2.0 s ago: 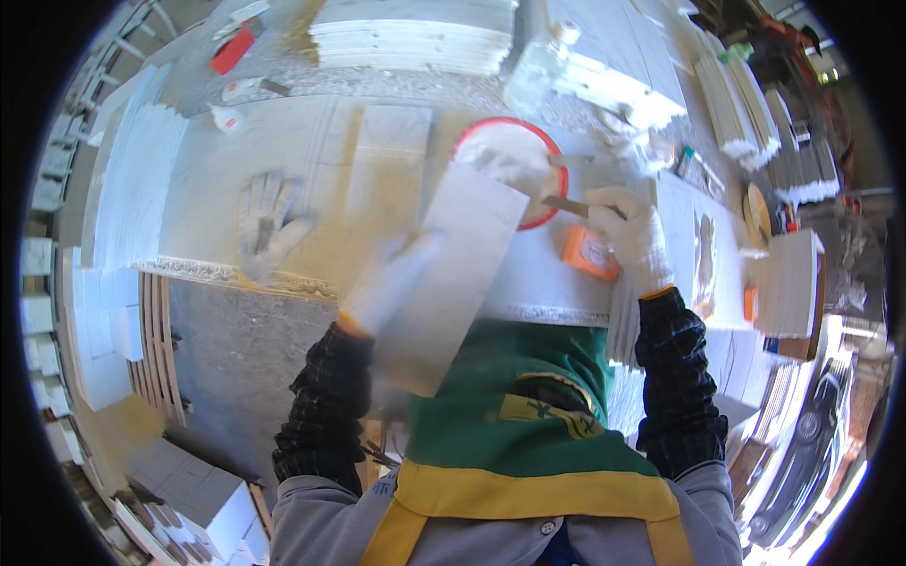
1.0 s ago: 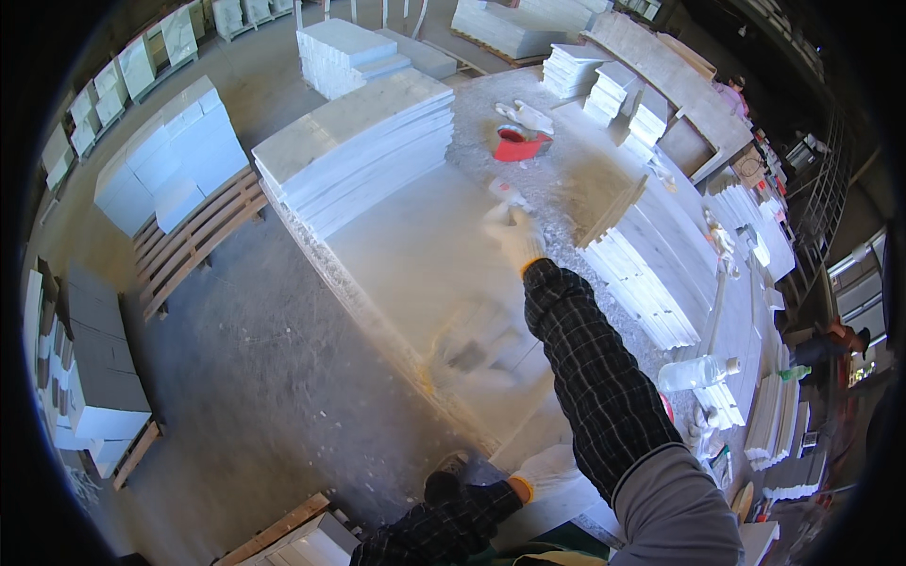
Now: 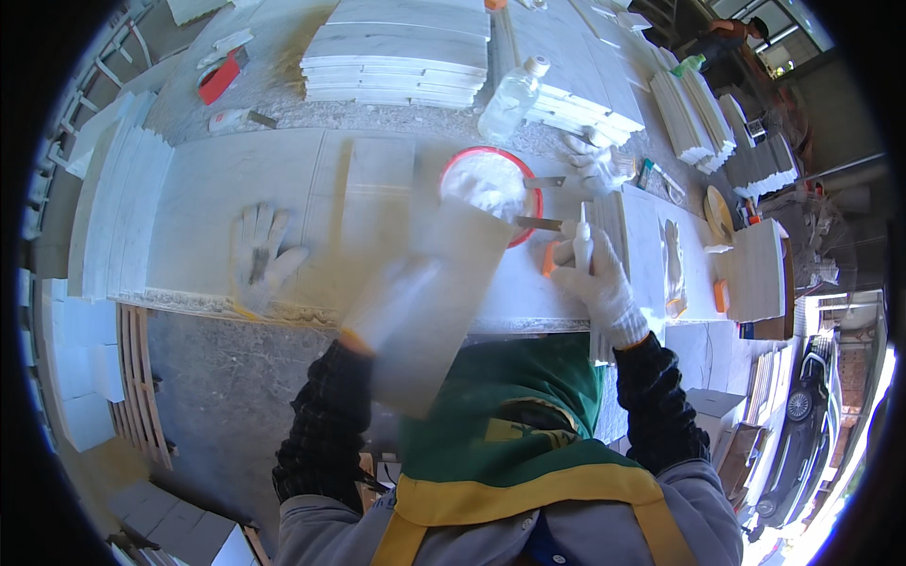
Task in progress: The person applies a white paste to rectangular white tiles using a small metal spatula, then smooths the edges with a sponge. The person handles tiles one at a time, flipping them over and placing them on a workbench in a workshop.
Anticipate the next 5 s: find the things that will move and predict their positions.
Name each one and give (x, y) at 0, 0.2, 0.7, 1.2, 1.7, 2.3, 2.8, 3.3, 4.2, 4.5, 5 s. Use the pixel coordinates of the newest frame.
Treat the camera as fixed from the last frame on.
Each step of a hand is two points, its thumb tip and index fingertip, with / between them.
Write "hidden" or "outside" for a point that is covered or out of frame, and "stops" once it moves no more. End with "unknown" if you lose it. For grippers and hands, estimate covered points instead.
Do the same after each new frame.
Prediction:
rectangular white marble tile: (442, 304) (437, 301) (432, 305) (432, 304) (431, 304) (431, 304) (433, 303) (432, 304) (434, 302) (432, 302) (417, 284)
small white squeeze bottle with nozzle: (583, 243) (576, 273) (568, 262) (561, 256) (560, 253) (555, 249) (554, 249) (554, 249) (562, 187) stops
left hand: (433, 263)/(437, 266) (426, 262)/(429, 265) (422, 260)/(424, 259) (423, 261)/(424, 262) (423, 261)/(424, 262) (423, 263)/(424, 263) (423, 263)/(424, 262) (423, 264)/(422, 261) (422, 264)/(421, 263) (422, 265)/(421, 265) (407, 256)/(405, 255)
right hand: (558, 273)/(565, 231) (558, 289)/(556, 255) (542, 269)/(541, 244) (537, 261)/(536, 242) (535, 261)/(539, 247) (537, 260)/(529, 238) (540, 256)/(523, 236) (538, 259)/(534, 244) (548, 182)/(553, 180) (558, 206)/(565, 203) (535, 219)/(530, 218)

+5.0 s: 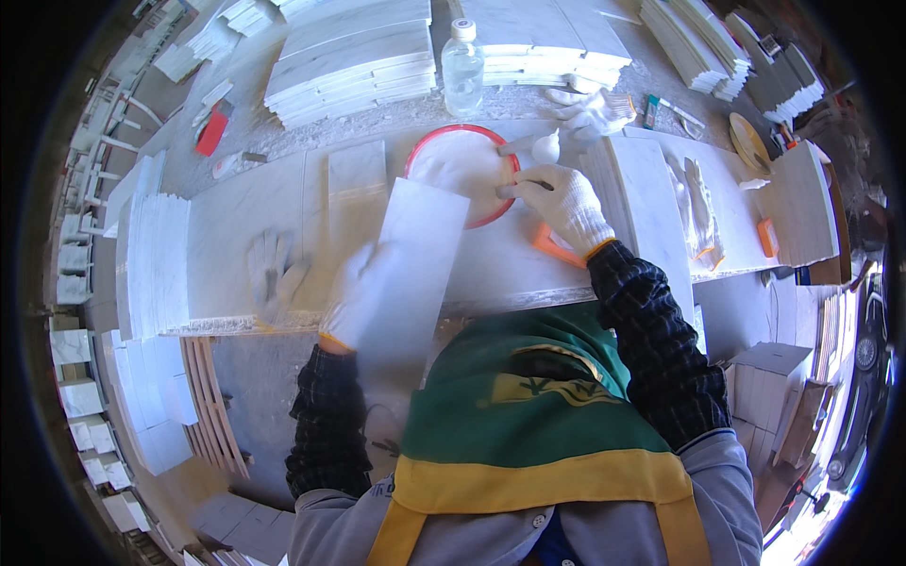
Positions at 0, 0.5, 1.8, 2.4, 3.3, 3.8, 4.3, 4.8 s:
rectangular white marble tile: (411, 276) (389, 256) (369, 291) (358, 287) stops
small flat metal spatula blade: (515, 190) (511, 188) (488, 253) (469, 250) (437, 268) (429, 275) (429, 274) (422, 281)
left hand: (393, 251)/(398, 249) (373, 244)/(366, 233) (365, 247)/(354, 259) (374, 243)/(356, 232) (401, 251)/(388, 231) stops
right hand: (517, 187)/(516, 187) (522, 181)/(515, 182) (519, 254)/(506, 244) (501, 255)/(493, 255) (476, 261)/(459, 251) (467, 266)/(453, 258) (463, 265)/(449, 257) (458, 271)/(444, 264)

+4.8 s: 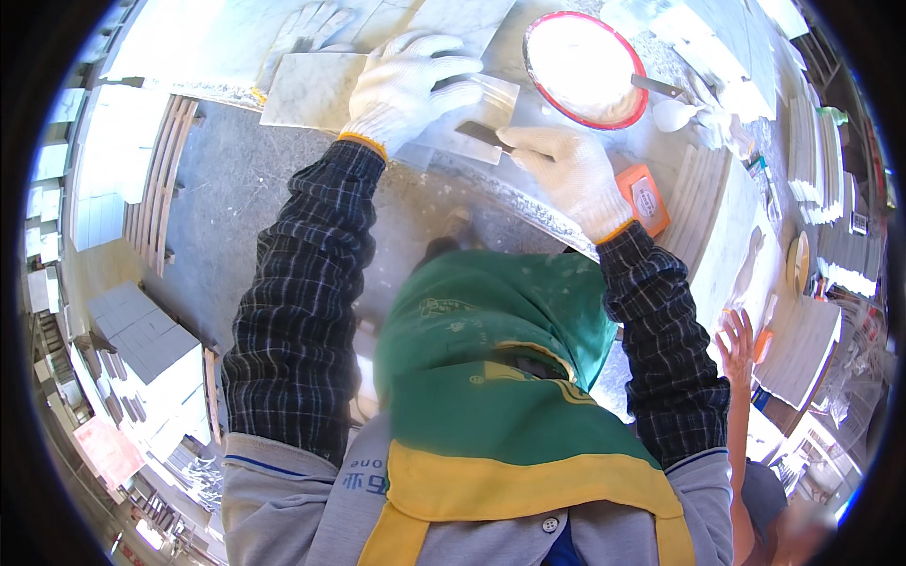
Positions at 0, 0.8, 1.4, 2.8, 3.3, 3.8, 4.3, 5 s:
rectangular white marble tile: (388, 105) (388, 104) (390, 103) (389, 97) (394, 112) (397, 116) (397, 123) (461, 165)
small flat metal spatula blade: (486, 134) (489, 138) (487, 138) (586, 169) (611, 119) (463, 137) (492, 109) (622, 98)
left hand: (470, 93)/(467, 64) (468, 90)/(468, 59) (468, 90)/(467, 61) (453, 154)/(475, 69) (416, 143)/(453, 46) (378, 124)/(399, 54) (363, 130)/(363, 102) (427, 174)/(417, 165)
right hand: (518, 154)/(506, 139) (517, 154)/(505, 139) (516, 158)/(509, 137) (585, 192)/(586, 169) (606, 163)/(598, 141) (480, 180)/(471, 150) (521, 169)/(508, 132) (630, 123)/(626, 113)

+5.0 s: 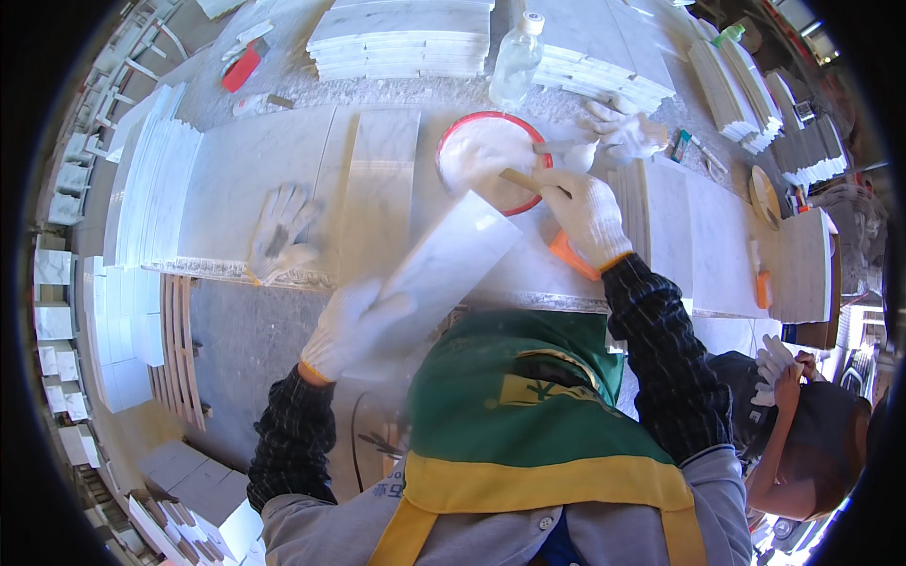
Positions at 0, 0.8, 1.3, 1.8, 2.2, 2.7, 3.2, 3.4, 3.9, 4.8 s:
rectangular white marble tile: (429, 286) (455, 272) (460, 271) (459, 272) (458, 273) (459, 275) (461, 272) stops
small flat metal spatula blade: (524, 180) (528, 172) (520, 169) (517, 167) (529, 187) (544, 198) stops
small white squeeze bottle with nozzle: (580, 157) (580, 157) (580, 157) (580, 157) (580, 157) (583, 159) (603, 155) (559, 194) (539, 183) (535, 178)
left hand: (405, 304)/(397, 296) (439, 275)/(439, 277) (442, 269)/(440, 274) (442, 267)/(440, 274) (443, 269)/(440, 274) (442, 268)/(440, 271) (448, 270)/(444, 276) stops
right hand: (546, 187)/(542, 177) (548, 182)/(536, 175) (537, 181)/(527, 165) (534, 178)/(525, 165) (536, 189)/(536, 182) (584, 159)/(594, 147) (600, 162)/(596, 157) (559, 197)/(558, 182) (547, 192)/(528, 173) (545, 190)/(520, 171)

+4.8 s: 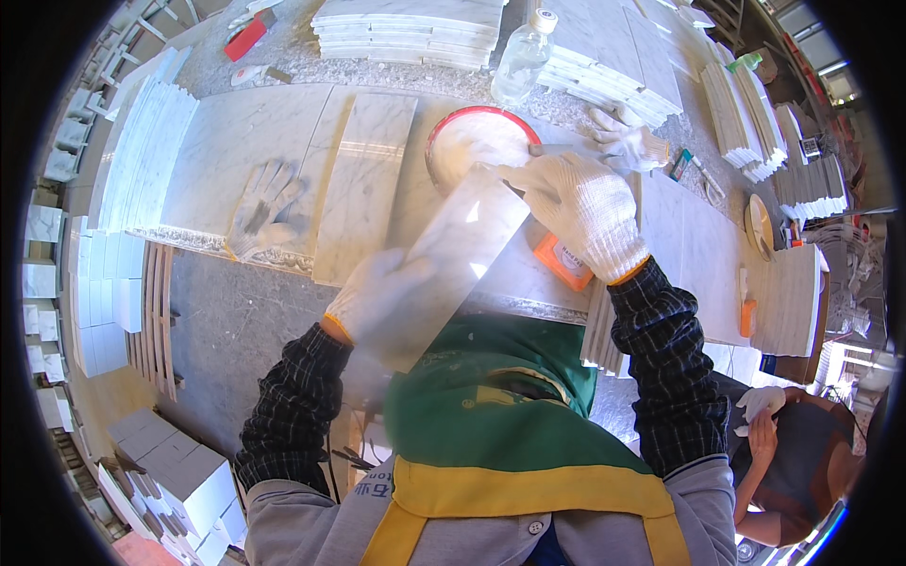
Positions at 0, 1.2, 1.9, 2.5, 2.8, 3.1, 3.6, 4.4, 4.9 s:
rectangular white marble tile: (444, 265) (443, 266) (441, 266) (442, 266) (441, 267) (443, 267) (444, 265) (443, 268) (399, 237)
small flat metal spatula blade: (534, 201) (534, 201) (534, 201) (528, 191) (527, 177) (531, 177) (520, 175) (525, 170) (541, 181)
small white squeeze bottle with nozzle: (527, 180) (591, 162) (571, 162) stops
left hand: (430, 267)/(424, 272) (430, 265)/(422, 273) (428, 265)/(425, 268) (428, 267)/(425, 269) (428, 267)/(427, 269) (428, 268)/(425, 271) (429, 268)/(426, 272) (428, 268)/(423, 274) (382, 236)/(371, 235)
right hand: (536, 193)/(512, 170) (594, 174)/(590, 169) (556, 178)/(575, 167) (534, 189)/(530, 181) (543, 183)/(541, 171) (551, 186)/(541, 180) (545, 188)/(537, 177) (550, 185)/(547, 173) (555, 193)/(552, 178)

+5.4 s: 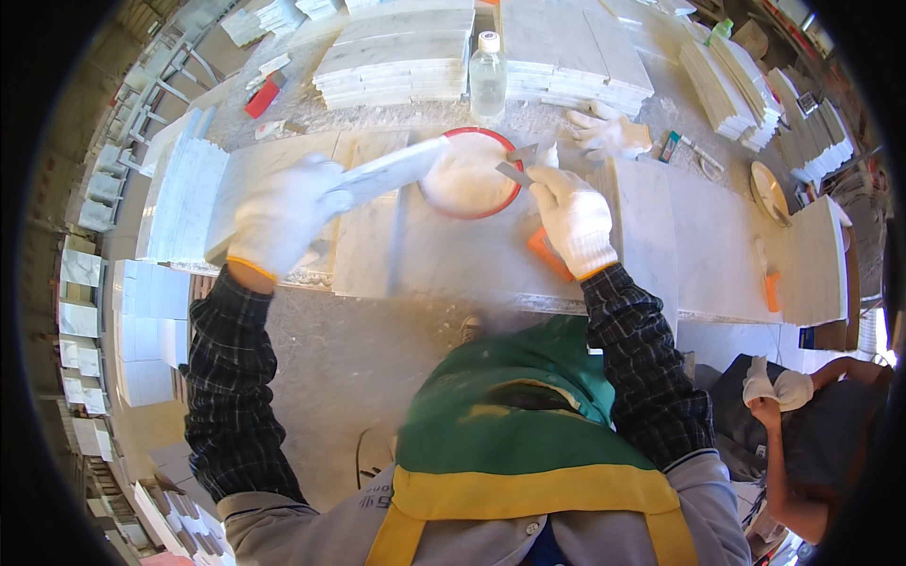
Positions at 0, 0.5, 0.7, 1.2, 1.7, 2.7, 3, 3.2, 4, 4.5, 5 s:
rectangular white marble tile: (347, 188) (352, 280) (356, 278) (376, 253) (372, 252) (380, 254) (376, 252) (365, 253) (358, 251) (363, 253) (365, 257)
small flat metal spatula blade: (515, 174) (464, 184) (450, 173) (454, 165) (495, 207) (499, 253) (511, 248) (524, 265) (485, 264) (486, 321) (488, 341)
left hand: (346, 199)/(333, 190) (341, 261)/(342, 255) (356, 258)/(354, 254) (378, 229)/(372, 222) (390, 227)/(382, 217) (443, 289)/(403, 241) (453, 288)/(430, 231) (445, 283)/(436, 233) (433, 310)/(391, 246) (474, 337)/(477, 320) (426, 308)/(433, 310)
right hand: (535, 184)/(532, 170) (492, 198)/(478, 193) (472, 185)/(461, 179) (477, 181)/(470, 171) (526, 227)/(514, 216) (537, 284)/(527, 266) (535, 290)/(527, 261) (528, 312)/(517, 271) (487, 312)/(482, 274) (491, 350)/(485, 303) (492, 351)/(481, 308)

